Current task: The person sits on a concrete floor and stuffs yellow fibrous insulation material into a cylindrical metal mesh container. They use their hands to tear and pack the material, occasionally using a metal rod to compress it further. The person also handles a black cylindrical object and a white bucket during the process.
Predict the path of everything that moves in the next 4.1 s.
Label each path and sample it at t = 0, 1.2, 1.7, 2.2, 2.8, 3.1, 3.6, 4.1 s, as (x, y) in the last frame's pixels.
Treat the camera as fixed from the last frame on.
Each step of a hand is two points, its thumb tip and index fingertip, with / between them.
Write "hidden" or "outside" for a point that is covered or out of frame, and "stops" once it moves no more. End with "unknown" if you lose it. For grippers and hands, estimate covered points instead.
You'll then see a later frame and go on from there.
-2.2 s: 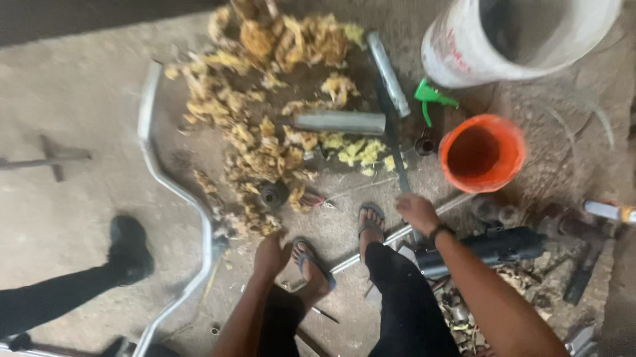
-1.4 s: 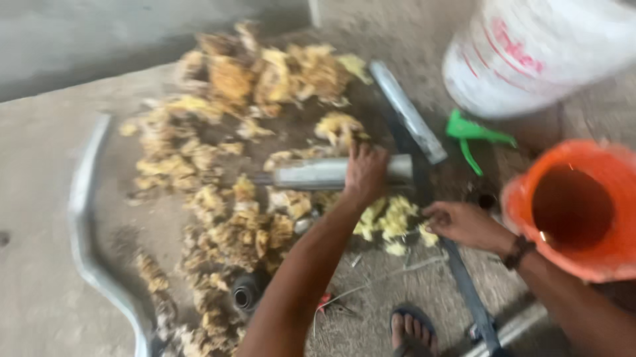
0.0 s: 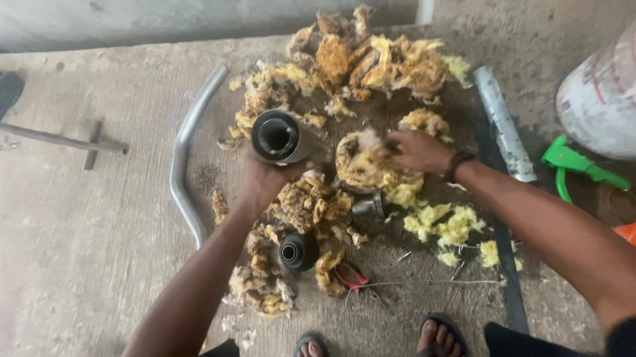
cylindrical metal muffler canister with mesh core: (290, 142) (307, 138) (303, 132) (306, 125) (305, 121) (304, 126) (299, 137) (310, 132)
whitish-yellow insulation clump: (370, 154) (301, 79) (280, 70) (272, 72) (261, 76) (267, 77) (295, 92) (310, 89)
left hand: (321, 160)/(293, 136) (321, 158)/(312, 138) (316, 149)/(305, 128) (313, 136)/(311, 126) (313, 133)/(310, 123) (317, 141)/(308, 133) (300, 143)/(289, 132) (316, 142)/(291, 130)
right hand: (389, 166)/(381, 150) (321, 111)/(332, 89) (306, 97)/(302, 85) (310, 90)/(303, 81) (297, 109)/(293, 95) (297, 106)/(301, 101) (471, 127)/(478, 119) (489, 221)/(510, 218)

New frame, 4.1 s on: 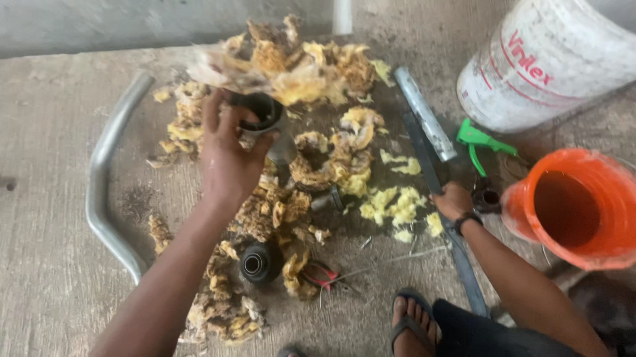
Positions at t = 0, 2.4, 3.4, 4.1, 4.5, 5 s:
cylindrical metal muffler canister with mesh core: (267, 125) (283, 125) (255, 127) (243, 127) stops
long flat dark metal bar: (443, 206) outside (441, 28) (427, 185) (427, 191) (427, 191)
whitish-yellow insulation clump: (264, 79) (312, 92) hidden hidden hidden hidden
yellow-brown insulation strip: (362, 123) (362, 123) (362, 123) (362, 123) (354, 128) (382, 133)
left hand: (275, 134)/(249, 122) (298, 137)/(288, 123) (291, 133)/(235, 107) (257, 142)/(223, 85) (249, 147)/(219, 84) (250, 142)/(222, 84)
right hand: (425, 199)/(439, 194) outside outside (410, 167)/(429, 157) (368, 150)/(358, 136) (393, 146)/(393, 129)

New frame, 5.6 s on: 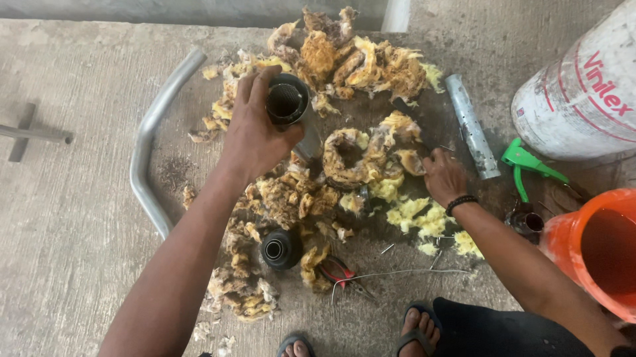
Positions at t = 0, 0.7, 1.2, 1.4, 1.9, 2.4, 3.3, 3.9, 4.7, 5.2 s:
cylindrical metal muffler canister with mesh core: (297, 119) (302, 112) (300, 117) (299, 118) (303, 121) (302, 121) (295, 122) (302, 122) (315, 116) (320, 115)
yellow-brown insulation strip: (410, 162) (415, 173) (418, 171) (408, 175) (411, 173) (416, 177) (416, 175) (442, 141) (306, 66) (294, 55)
left hand: (297, 133)/(277, 70) (308, 124)/(286, 63) (303, 131)/(288, 63) (303, 135)/(285, 62) (311, 141)/(296, 111) (308, 141)/(304, 106) (305, 138)/(289, 115) (304, 139)/(299, 104) (320, 137)/(319, 108) (328, 139)/(321, 117)
right hand: (428, 175)/(430, 169) (417, 191)/(416, 172) (441, 190)/(439, 175) (422, 196)/(428, 175) (410, 191)/(413, 183) (407, 205)/(402, 201) (410, 215)/(412, 209) (463, 149)/(456, 140) (338, 73)/(339, 41) (332, 70)/(331, 52)

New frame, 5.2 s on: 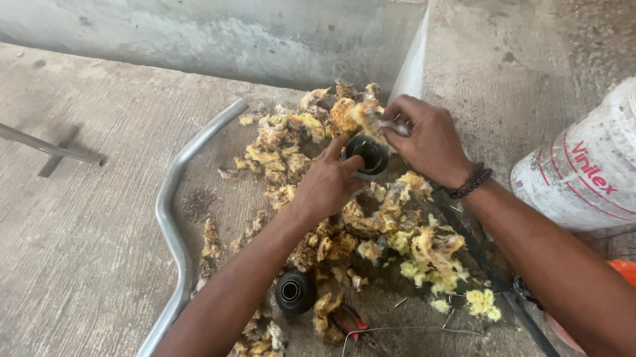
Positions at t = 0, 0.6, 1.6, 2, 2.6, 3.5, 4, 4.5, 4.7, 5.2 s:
cylindrical metal muffler canister with mesh core: (362, 167) (358, 162) (365, 167) (365, 167) (357, 190) (327, 173) (331, 172) (329, 177) (331, 174) (340, 170)
yellow-brown insulation strip: (370, 119) (361, 120) (370, 139) (367, 142) hidden hidden hidden hidden hidden hidden
pale yellow insulation clump: (436, 250) (436, 250) (436, 250) (436, 250) (436, 250) (423, 206) (399, 205) (388, 252) (407, 210) (443, 152)
left hand: (366, 187)/(362, 168) (368, 177)/(363, 164) (367, 184)/(361, 169) (371, 181)/(366, 169) (357, 166)/(364, 154) (316, 153)/(314, 142) (327, 155)/(315, 144) (325, 156)/(311, 151) (326, 154)/(310, 151) (340, 147)/(338, 138)
right hand: (381, 132)/(383, 119) (368, 134)/(366, 138) (378, 138)/(372, 130) (380, 155)/(379, 165) (369, 173)/(371, 182) (420, 209)/(426, 200) (405, 215)/(398, 196) (403, 262)/(402, 262) (412, 229)/(406, 226) (440, 147)/(446, 132)

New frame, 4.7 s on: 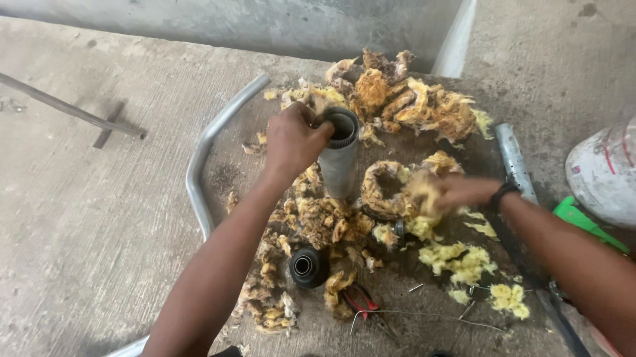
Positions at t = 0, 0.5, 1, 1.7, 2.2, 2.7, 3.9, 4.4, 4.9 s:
cylindrical metal muffler canister with mesh core: (338, 152) (346, 148) (368, 152) (371, 159) (366, 157) (354, 157) (345, 162) (354, 167) (356, 169)
long flat dark metal bar: (524, 263) (524, 263) (524, 263) (524, 263) (524, 263) (524, 263) (597, 168) outside outside
pale yellow insulation clump: (425, 192) (466, 129) (413, 91) (377, 86) (368, 104) (375, 99) (371, 104) (395, 112) (361, 134)
left hand: (332, 131)/(317, 128) (345, 123)/(345, 113) (376, 162)/(373, 147) (375, 174)/(373, 160) (369, 168)/(368, 160) (352, 156)/(355, 142) (345, 158)/(355, 141) (359, 161)/(365, 158) (364, 170)/(371, 159)
right hand: (429, 213)/(426, 209) (463, 123)/(478, 105) (415, 114)/(417, 91) (390, 112)/(391, 99) (377, 115)/(385, 130) (473, 92)/(467, 80) (592, 154)/(569, 183) outside outside

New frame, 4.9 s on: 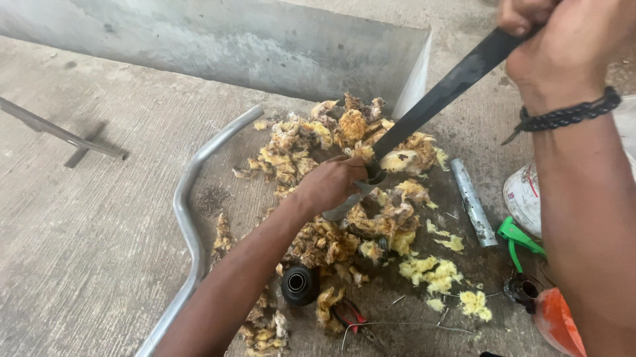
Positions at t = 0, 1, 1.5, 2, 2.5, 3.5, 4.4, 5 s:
cylindrical metal muffler canister with mesh core: (353, 191) (355, 186) (359, 192) (356, 189) (355, 175) (357, 171) (365, 181) (358, 172)
long flat dark metal bar: (492, 52) (477, 109) (474, 109) (517, 123) outside (489, 63) (496, 75) (568, 97)
left hand: (360, 192)/(365, 184) (370, 191)/(372, 182) (356, 197)/(364, 194) (337, 190)/(371, 170) (370, 186)/(367, 174) (366, 180)/(368, 175) (364, 190)/(374, 185) (370, 180)/(371, 170)
right hand: outside outside/(462, 30) (469, 42)/(432, 70) (450, 37)/(422, 74) (510, 0)/(453, 41) outside/(445, 17) (476, 3)/(442, 30) (466, 11)/(433, 43)

